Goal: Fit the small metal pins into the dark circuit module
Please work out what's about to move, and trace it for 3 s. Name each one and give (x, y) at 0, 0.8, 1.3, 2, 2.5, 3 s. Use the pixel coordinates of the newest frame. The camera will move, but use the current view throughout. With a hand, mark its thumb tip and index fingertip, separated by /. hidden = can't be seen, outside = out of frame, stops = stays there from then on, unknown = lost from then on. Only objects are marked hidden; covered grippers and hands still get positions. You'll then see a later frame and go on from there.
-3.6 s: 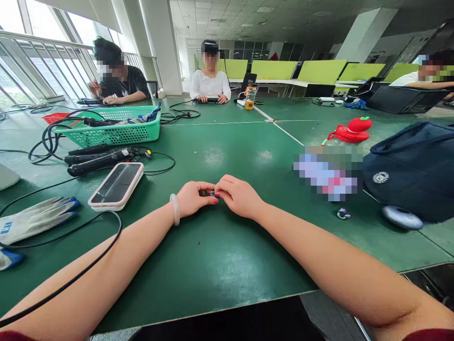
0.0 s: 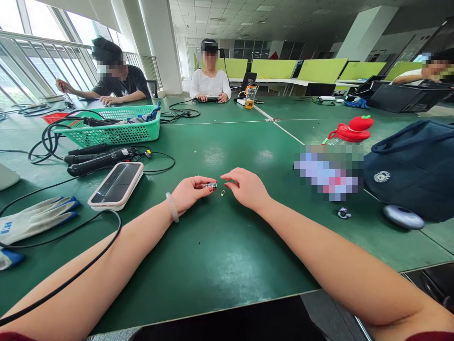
small metal pin: (223, 193) (221, 193) (218, 191) (215, 193) stops
left hand: (216, 189)/(217, 183) (217, 196)/(218, 188) (218, 199)/(217, 191) (219, 200)/(218, 192) (218, 194)/(219, 186) (218, 191)/(224, 187)
right hand: (227, 183)/(220, 180) (225, 190)/(225, 194) (222, 187)/(222, 190) (219, 191)/(217, 194) (218, 191)/(218, 189) (213, 196)/(218, 194)

